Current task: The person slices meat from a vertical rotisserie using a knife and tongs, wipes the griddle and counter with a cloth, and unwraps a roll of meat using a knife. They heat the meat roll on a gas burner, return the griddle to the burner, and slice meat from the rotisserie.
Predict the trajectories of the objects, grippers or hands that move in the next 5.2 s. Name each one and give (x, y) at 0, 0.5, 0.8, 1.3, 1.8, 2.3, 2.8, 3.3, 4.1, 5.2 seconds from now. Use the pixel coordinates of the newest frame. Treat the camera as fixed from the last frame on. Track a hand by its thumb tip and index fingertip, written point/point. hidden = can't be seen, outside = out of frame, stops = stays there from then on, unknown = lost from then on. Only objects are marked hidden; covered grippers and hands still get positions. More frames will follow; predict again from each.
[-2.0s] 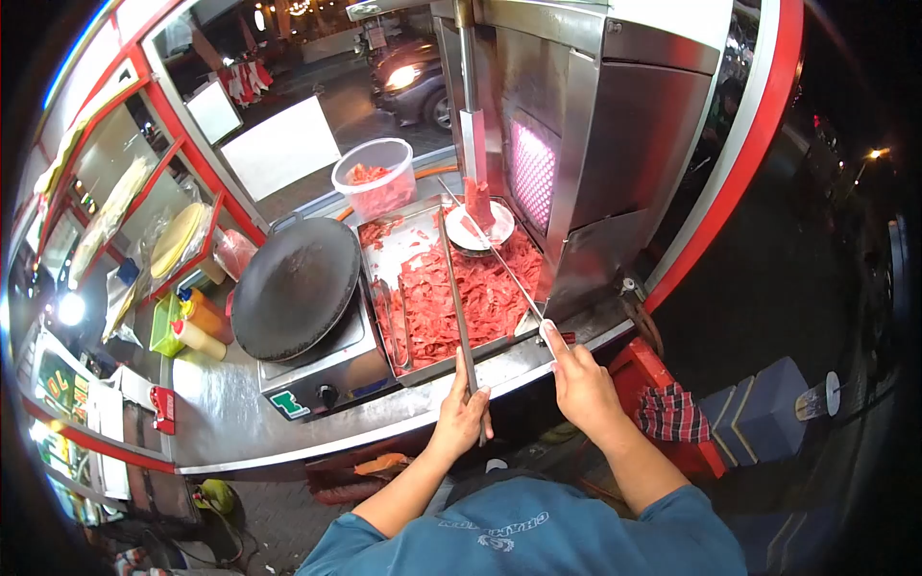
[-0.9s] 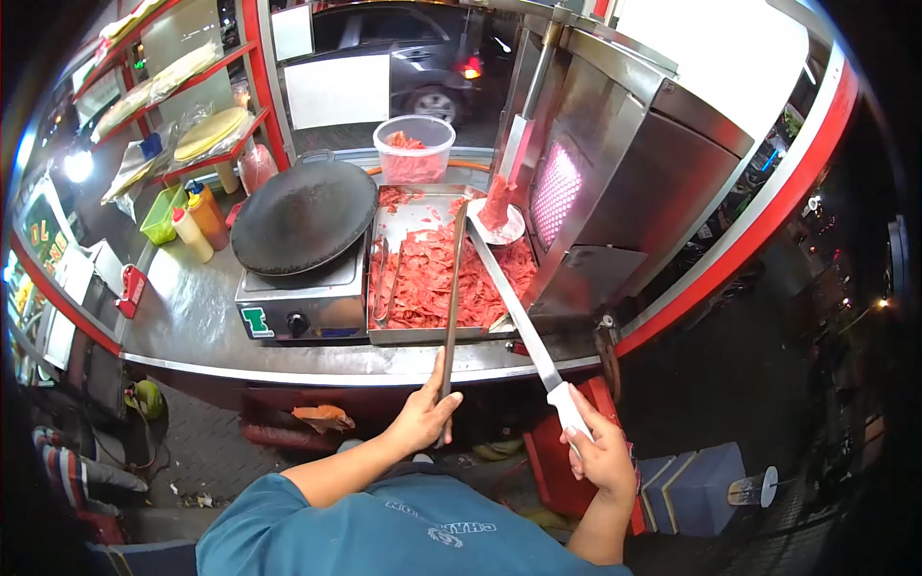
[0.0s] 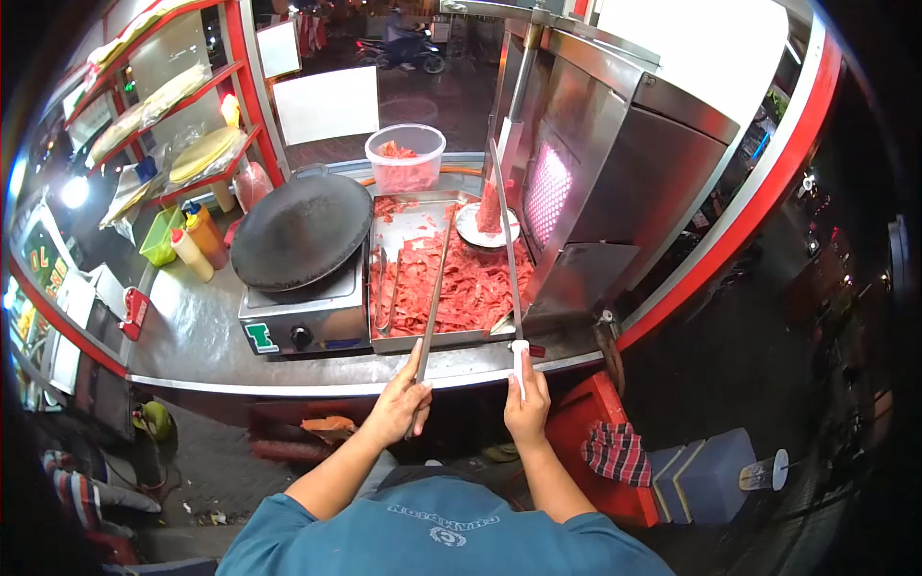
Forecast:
long knife with white handle: (513, 274) (502, 271) (500, 290) (502, 293) (502, 267) (507, 279) (511, 274) (509, 288) (508, 308) (509, 317)
long dark wooden spatula: (435, 305) (473, 304) (476, 302) (439, 306) (447, 316) (453, 311) (449, 336) (451, 336) (450, 328) (450, 325)
left hand: (428, 387)/(418, 342) (473, 395)/(456, 344) (478, 389)/(462, 342) (433, 380)/(427, 339) (449, 394)/(429, 347) (461, 382)/(439, 334) (453, 425)/(436, 379) (459, 420)/(439, 373) (464, 408)/(440, 362) (465, 399)/(440, 351)
right hand: (514, 380)/(525, 353) (499, 373)/(514, 346) (497, 394)/(510, 370) (502, 397)/(514, 374) (509, 371)/(519, 342) (523, 378)/(532, 343) (519, 378)/(531, 348) (511, 388)/(525, 363) (509, 409)/(521, 384) (518, 419)/(530, 390)

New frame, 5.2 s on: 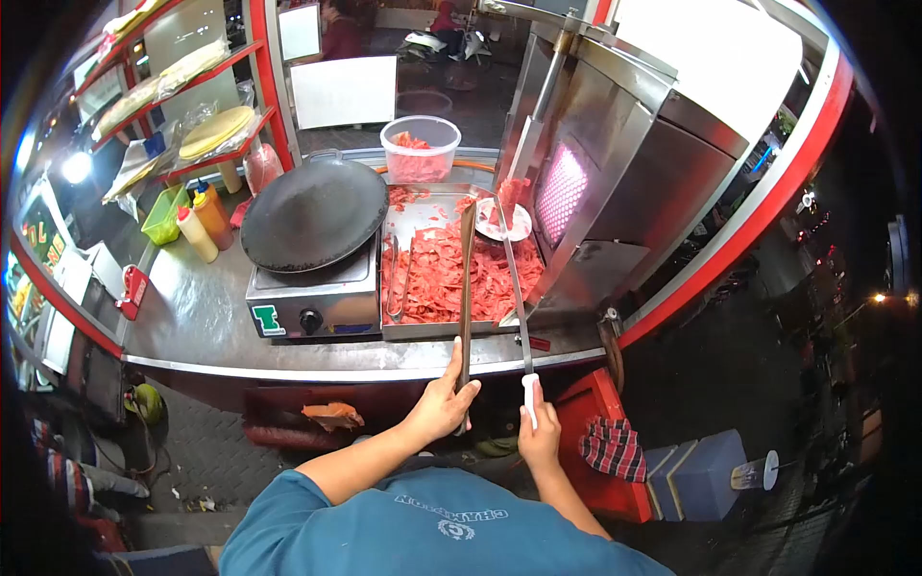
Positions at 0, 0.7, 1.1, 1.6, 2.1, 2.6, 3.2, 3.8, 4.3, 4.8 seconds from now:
long knife with white handle: (520, 310) (542, 288) (513, 244) (514, 254) (514, 248) (513, 238) (511, 241) (520, 261) (539, 301) (546, 302)
long dark wooden spatula: (465, 314) (462, 317) (462, 324) (448, 315) (460, 320) (462, 321) (464, 322) (467, 316) (465, 310) (429, 324)
left hand: (478, 387)/(453, 339) (469, 398)/(449, 350) (466, 410)/(447, 362) (448, 401)/(432, 355) (460, 402)/(446, 356) (466, 403)/(447, 357) (469, 401)/(450, 355) (474, 388)/(454, 340) (470, 383)/(452, 334) (425, 396)/(411, 353)
right hand: (525, 409)/(538, 381) (557, 396)/(567, 360) (517, 341)/(530, 309) (515, 358)/(528, 330) (512, 347)/(526, 318) (515, 333)/(528, 302) (519, 334)/(529, 303) (534, 349)/(544, 313) (565, 397)/(576, 358) (569, 396)/(576, 358)

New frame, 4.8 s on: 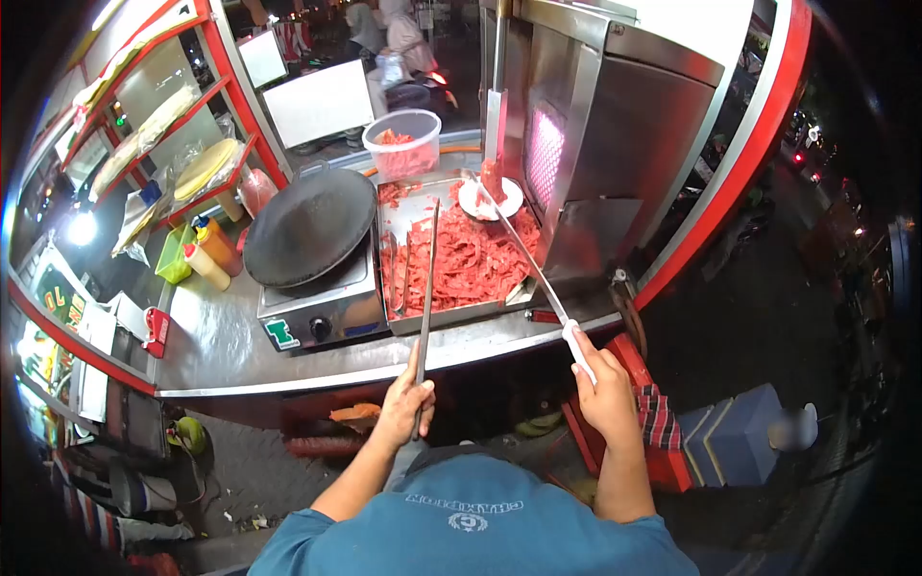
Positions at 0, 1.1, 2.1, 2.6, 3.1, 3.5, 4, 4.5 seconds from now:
long knife with white handle: (539, 274) (519, 252) (512, 232) (539, 274) (546, 274) (530, 269) (538, 288) (544, 295)
long dark wooden spatula: (426, 314) (458, 303) (462, 303) (455, 303) (444, 314) (452, 288) (418, 298) (440, 324)
left hand: (431, 385)/(415, 345) (470, 375)/(449, 329) (477, 374)/(453, 329) (466, 377)/(446, 332) (448, 388)/(434, 343) (462, 355)/(442, 310) (422, 359)/(411, 317) (430, 411)/(420, 361)
right hand: (578, 369)/(578, 327) (550, 346)/(553, 309) (546, 319)/(547, 280) (581, 355)/(576, 314) (596, 372)/(595, 329) (571, 365)/(569, 325) (581, 387)/(579, 344) (592, 407)/(597, 367)

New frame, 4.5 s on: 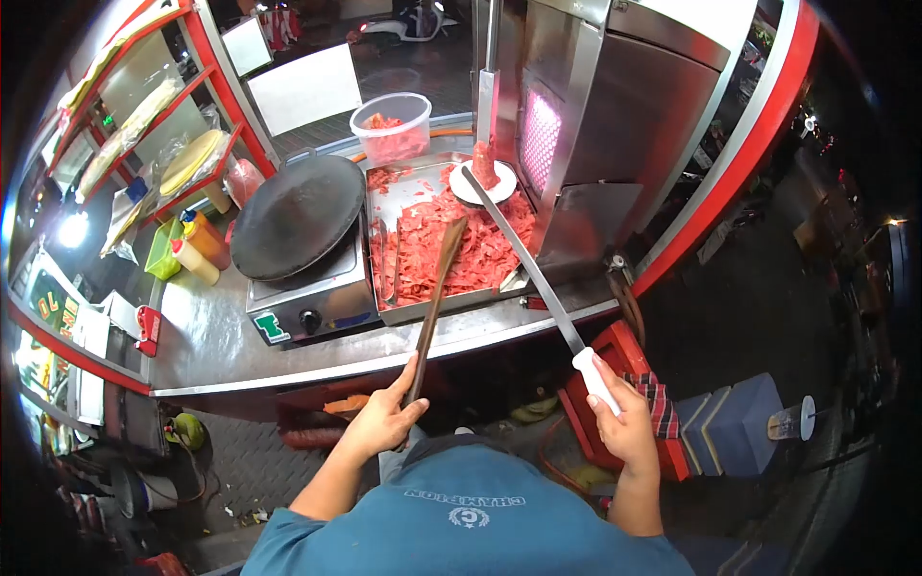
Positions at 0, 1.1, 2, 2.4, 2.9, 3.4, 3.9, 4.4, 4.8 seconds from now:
long knife with white handle: (540, 284) (519, 274) (456, 265) (527, 360) (533, 385) (464, 315) (455, 292) (528, 367) (526, 380)
long dark wooden spatula: (432, 314) (451, 300) (354, 315) (345, 291) (332, 296) (332, 301) (339, 311) (333, 298) (341, 310)
left hand: (424, 405)/(413, 354) (454, 316)/(461, 283) (325, 396)/(335, 354) (320, 358)/(328, 321) (312, 361)/(320, 327) (318, 372)/(321, 333) (334, 391)/(329, 346) (329, 380)/(324, 332) (333, 389)/(326, 341)
right hand: (591, 400)/(595, 359) (566, 391)/(572, 349) (510, 351)/(499, 313) (622, 450)/(601, 415) (598, 466)/(586, 443) (514, 403)/(511, 373) (499, 378)/(496, 351) (563, 455)/(557, 453) (562, 461)/(559, 467)

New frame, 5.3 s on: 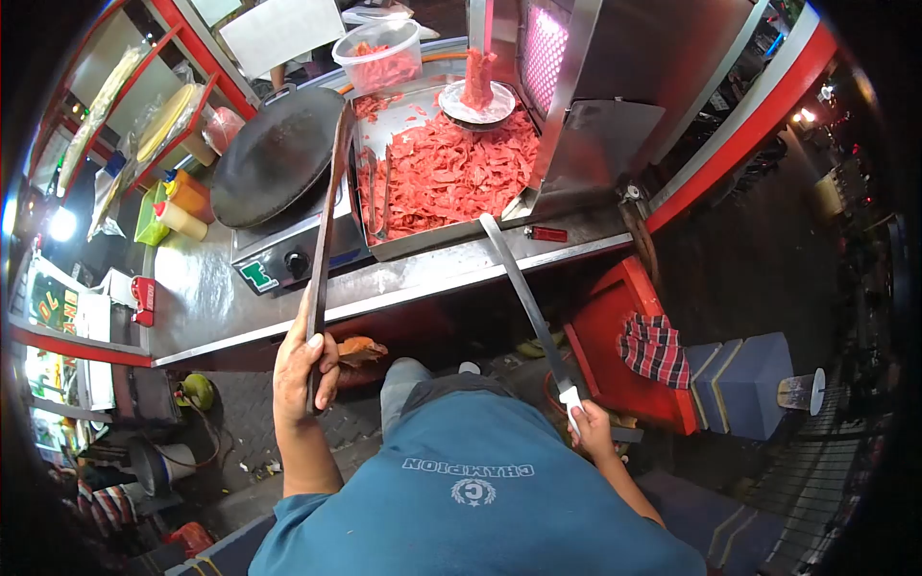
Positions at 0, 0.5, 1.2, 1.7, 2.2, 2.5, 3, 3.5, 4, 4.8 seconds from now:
long knife with white handle: (536, 320) (469, 237) (532, 298) (533, 306) (455, 168) (471, 228) (535, 300) (490, 212) (495, 162) (506, 165)
long dark wooden spatula: (324, 248) (321, 243) (310, 252) (332, 241) (311, 237) (319, 244) (349, 242) (414, 190) (432, 204) (459, 187)
left hand: (313, 334)/(309, 287) (309, 333)/(310, 286) (301, 336)/(300, 291) (319, 322)/(319, 277) (301, 336)/(301, 286) (306, 331)/(308, 285) (338, 315)/(337, 271) (415, 249)/(405, 207) (435, 286)/(418, 238) (461, 280)/(447, 229)
right hand: (573, 408)/(569, 416) (520, 324)/(518, 334) (570, 389)/(563, 399) (571, 392)/(568, 402) (513, 251)/(517, 224) (539, 331)/(531, 301) (572, 416)/(583, 389) (529, 332)/(543, 295) (528, 295)/(535, 262) (519, 293)/(529, 262)

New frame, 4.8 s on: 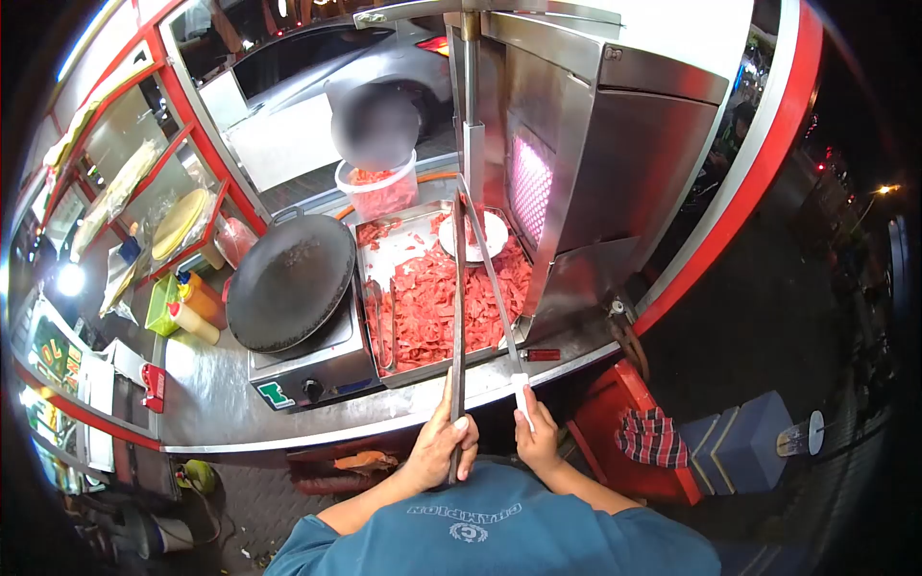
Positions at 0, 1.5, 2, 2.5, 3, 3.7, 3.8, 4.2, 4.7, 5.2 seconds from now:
long knife with white handle: (500, 300) (572, 432) (536, 393) (513, 367) stops
long dark wooden spatula: (460, 331) (426, 355) (404, 370) (419, 345) stops
red and black checkered cloth: (651, 438) (651, 438) (651, 438) (651, 438) (656, 436) (219, 444) (204, 438) (185, 433) (328, 298) (315, 298)
left hand: (466, 420)/(451, 371) (426, 434)/(413, 389) (414, 442)/(393, 397) (419, 379)/(410, 351) (299, 348)/(301, 324) (202, 402)/(224, 396) (181, 404)/(190, 388) (192, 437)/(188, 403) (241, 459)/(245, 443) (213, 477)/(218, 469)
right hand: (518, 413)/(525, 386) (627, 509)/(616, 494) (555, 424)/(546, 413) (552, 393)/(553, 382) (648, 431)/(649, 431) (232, 489)/(226, 468) (233, 479)/(230, 457) (205, 438)/(193, 423) (291, 251)/(307, 225) (293, 271)/(303, 248)

